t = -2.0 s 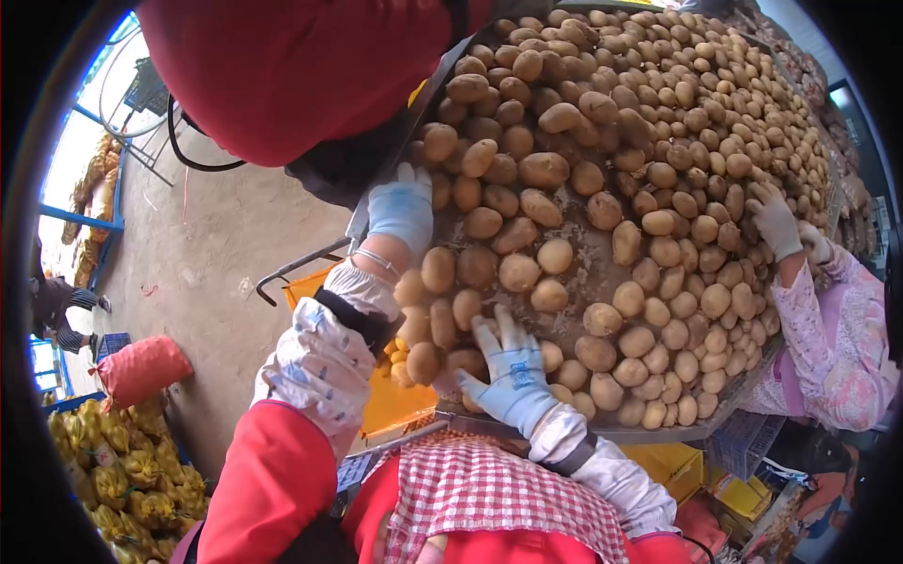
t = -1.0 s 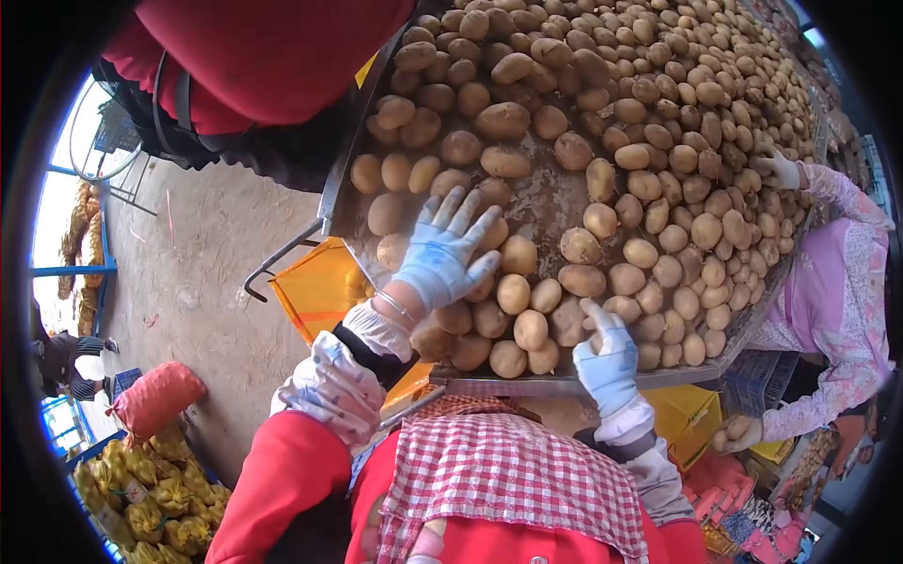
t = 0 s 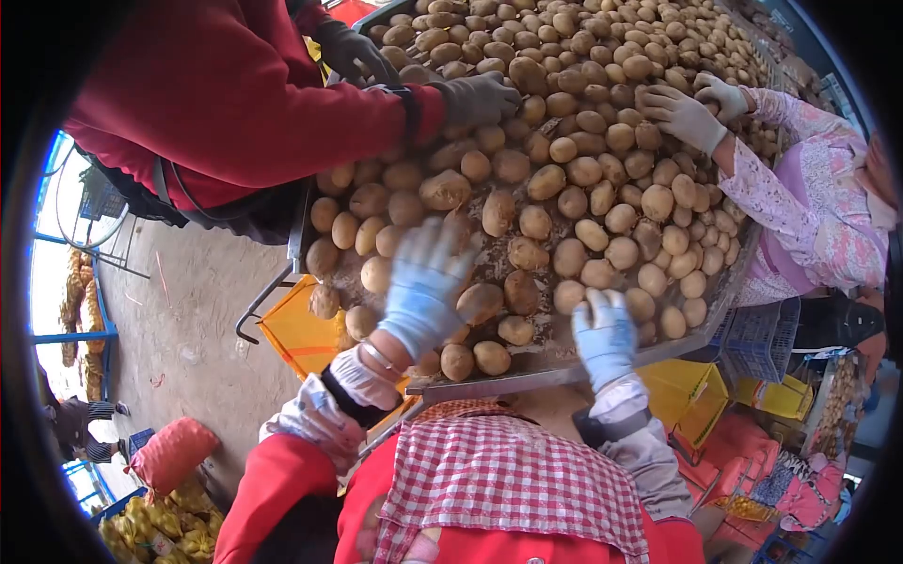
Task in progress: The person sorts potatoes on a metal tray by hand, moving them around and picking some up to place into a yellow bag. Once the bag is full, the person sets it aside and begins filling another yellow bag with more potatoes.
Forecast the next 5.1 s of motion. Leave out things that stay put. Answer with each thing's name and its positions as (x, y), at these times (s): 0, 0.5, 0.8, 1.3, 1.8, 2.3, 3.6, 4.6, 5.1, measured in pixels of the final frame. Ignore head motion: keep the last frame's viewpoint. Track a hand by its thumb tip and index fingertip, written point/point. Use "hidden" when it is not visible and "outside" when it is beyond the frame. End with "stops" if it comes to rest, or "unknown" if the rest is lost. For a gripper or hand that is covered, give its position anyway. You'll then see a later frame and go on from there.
handful of tan potatoes: hidden hidden hidden hidden hidden hidden (548, 270) (608, 327) (655, 431)
left hand: (465, 289)/(453, 262) (446, 223)/(437, 199) (428, 204)/(418, 171) (371, 263)/(378, 249) (399, 277)/(404, 246) (419, 184)/(411, 154) (441, 265)/(435, 221) (536, 336)/(549, 290) (577, 287)/(588, 249)
right hand: (577, 309)/(594, 294) (552, 264)/(566, 259) (560, 273)/(577, 249) (495, 248)/(500, 225) (476, 281)/(486, 230) (501, 193)/(516, 177) (553, 293)/(561, 259) (592, 344)/(616, 327) (688, 410)/(649, 408)

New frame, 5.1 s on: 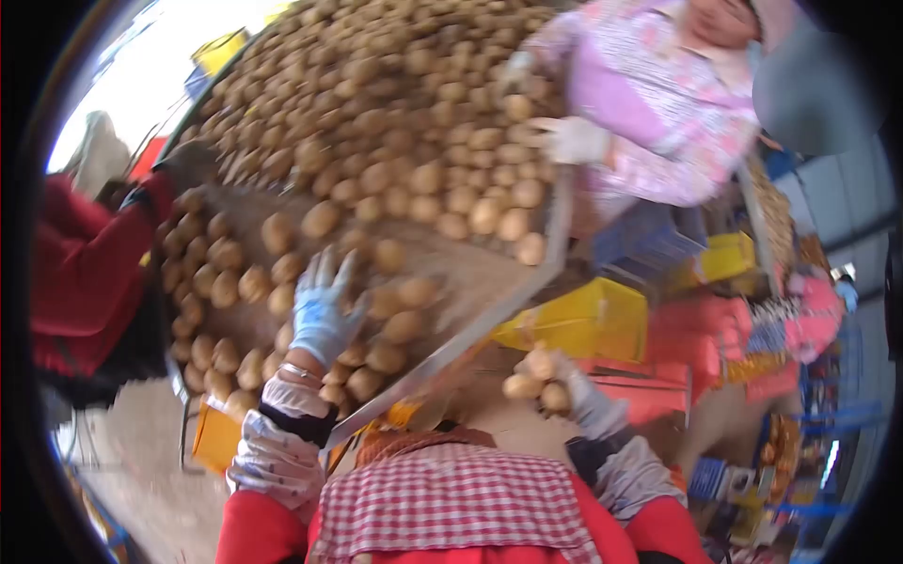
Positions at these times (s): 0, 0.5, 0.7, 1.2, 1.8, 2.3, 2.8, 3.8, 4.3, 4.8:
handful of tan potatoes: (538, 384) (705, 273) (667, 317) hidden hidden hidden hidden hidden hidden hidden
left hand: (362, 300)/(351, 264) (391, 266)/(380, 226) (392, 257)/(377, 224) (361, 346)/(335, 309) (245, 357)/(216, 337) (244, 340)/(216, 317) (211, 319)/(199, 308) (225, 351)/(206, 333) (241, 336)/(235, 324) (201, 355)/(222, 343)
right hand: (559, 346)/(521, 365) (718, 268)/(701, 268) (680, 305)/(671, 303) (690, 366)/(698, 362) (436, 311)/(439, 265) (275, 330)/(272, 287) (331, 286)/(319, 243) (253, 307)/(247, 274) (254, 346)/(260, 320) (262, 298)/(265, 316)

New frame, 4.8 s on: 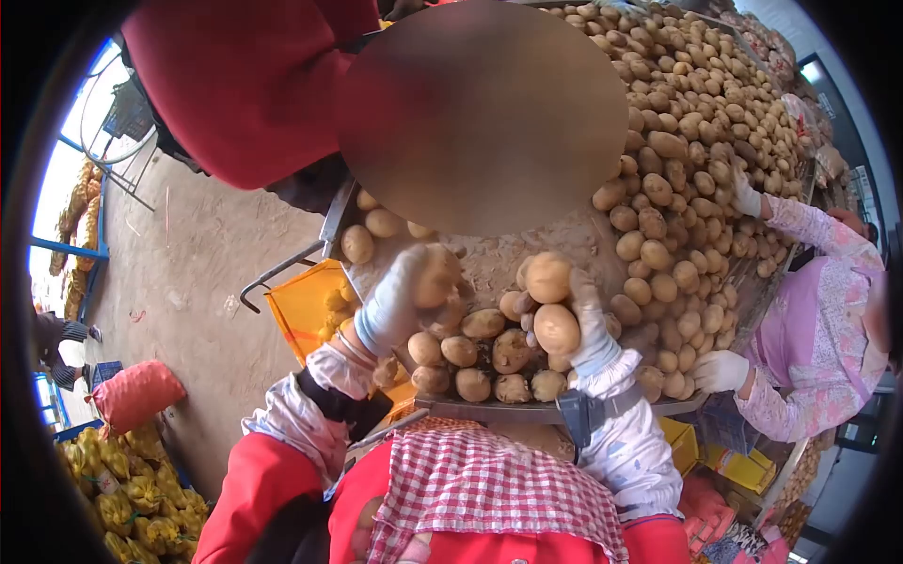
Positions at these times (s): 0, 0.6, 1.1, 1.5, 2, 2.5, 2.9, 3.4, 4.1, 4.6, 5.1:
handful of large potatoes: (550, 300) (609, 379) (660, 436) (683, 464) hidden hidden hidden hidden hidden hidden hidden
round brown potato: (433, 276) (589, 357) hidden hidden hidden hidden hidden hidden hidden hidden hidden
pair of round potatoes: hidden hidden hidden hidden hidden hidden (547, 359) (548, 286) (605, 349) (600, 351) (644, 372)
left hand: (435, 256)/(460, 260) (602, 364)/(599, 326) (617, 359)/(617, 358) (463, 333)/(453, 294) (461, 299)/(464, 288) (444, 302)/(436, 261) (538, 304)/(545, 278) (436, 278)/(434, 259) (434, 242)/(437, 207) (435, 154)/(430, 115) (454, 306)/(452, 273)
right hand: (559, 274)/(524, 276) (654, 345)/(599, 333) (688, 428)/(678, 409) (704, 478)/(703, 470) (550, 387)/(567, 352) (586, 344)/(594, 337) (557, 327)/(535, 297) (532, 302)/(554, 266) (633, 331)/(608, 316) (622, 336)/(604, 322) (683, 364)/(648, 338)

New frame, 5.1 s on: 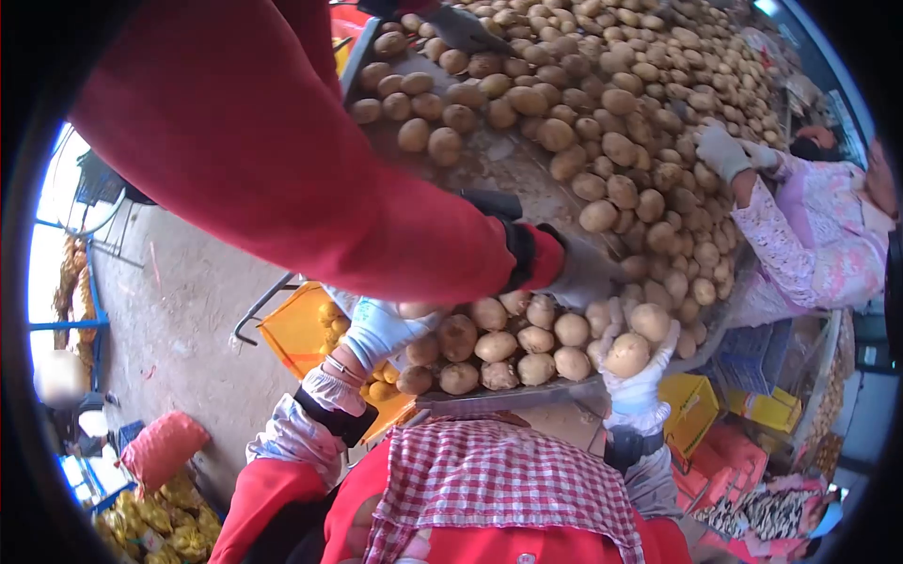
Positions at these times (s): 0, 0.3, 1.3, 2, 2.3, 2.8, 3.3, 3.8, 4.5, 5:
pair of round potatoes: (638, 338) (598, 361) (697, 389) hidden hidden hidden hidden hidden hidden hidden
large oval potato: hidden hidden hidden hidden hidden hidden hidden (554, 350) (546, 335) (574, 343)
left hand: (433, 305)/(426, 272) (454, 280)/(432, 250) (670, 391)/(687, 352) (438, 349)/(424, 300) (439, 381)/(442, 350) (386, 324)/(355, 295) (432, 343)/(427, 297) (497, 394)/(496, 342) (419, 346)/(405, 308) (456, 355)/(444, 309)
right hand: (677, 324)/(636, 303) (636, 345)/(594, 325) (703, 454)/(709, 448) (523, 369)/(528, 350) (526, 286)/(549, 246) (504, 376)/(502, 331) (495, 365)/(497, 327) (572, 324)/(555, 312) (571, 315)/(545, 309) (603, 307)/(570, 310)

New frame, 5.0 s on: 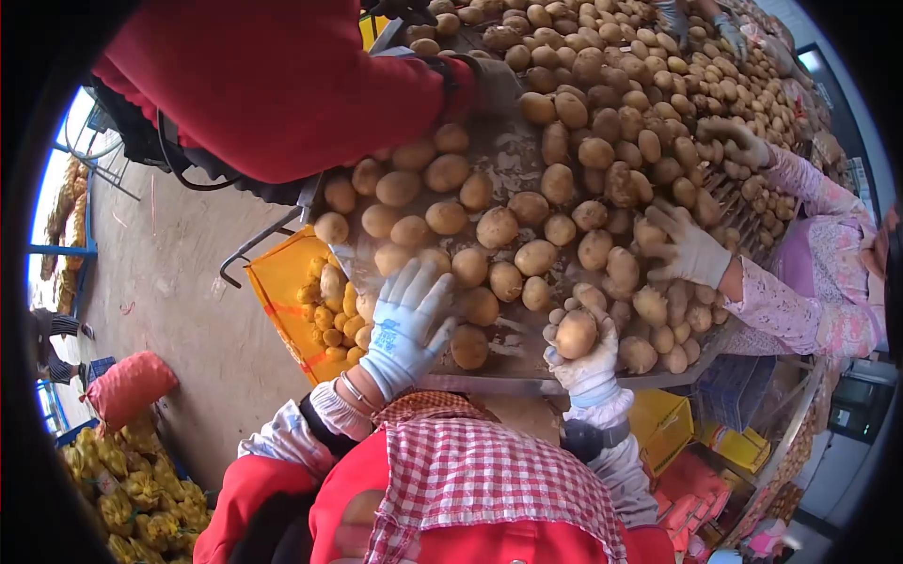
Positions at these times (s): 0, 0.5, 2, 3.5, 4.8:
large oval potato: (576, 334) (554, 324) hidden hidden (679, 436)
left hand: (453, 326)/(450, 274) (440, 291)/(441, 242) (447, 274)/(457, 230) (379, 248)/(376, 216) (480, 344)/(487, 288)
right hand: (611, 303)/(578, 299) (551, 322)/(554, 308) (500, 220)/(500, 192) (510, 251)/(515, 238) (706, 433)/(710, 427)

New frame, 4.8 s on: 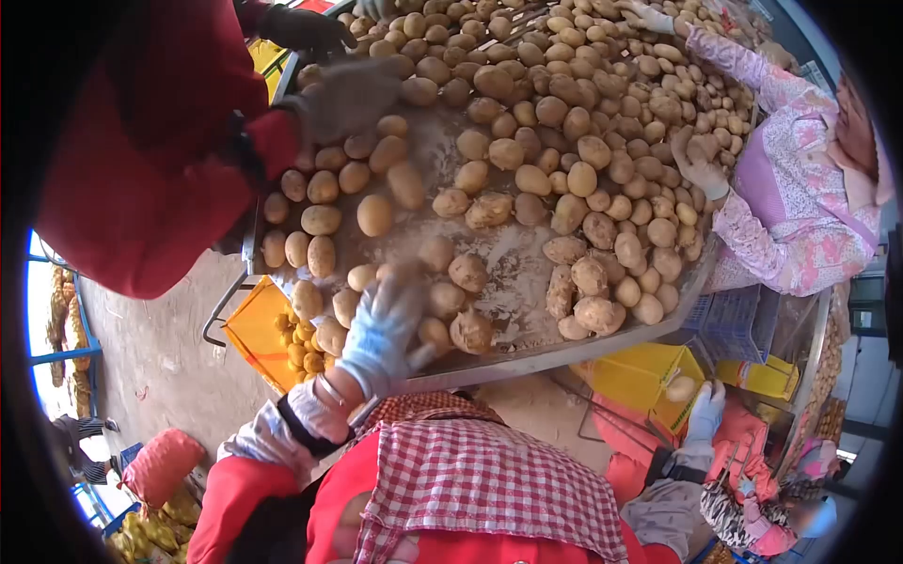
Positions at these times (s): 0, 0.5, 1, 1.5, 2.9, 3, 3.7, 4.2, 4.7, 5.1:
handful of brown potatoes: hidden hidden hidden hidden (522, 300) (523, 318) hidden hidden (525, 295) (539, 322)
left hand: (425, 344)/(417, 289) (395, 318)/(379, 266) (356, 327)/(351, 297) (390, 297)/(386, 248) (397, 243)/(393, 227) (381, 249)/(378, 233) (403, 160)/(394, 147) (440, 180)/(430, 158) (451, 193)/(435, 170) (535, 324)/(540, 273)
right hand: (708, 378)/(712, 370) (504, 314)/(528, 271) (512, 285)/(524, 254) (438, 349)/(432, 291) (530, 284)/(511, 280) (516, 296)/(505, 289) (472, 275)/(484, 272) (444, 351)/(456, 309) (563, 262)/(509, 264) (589, 289)/(528, 283)

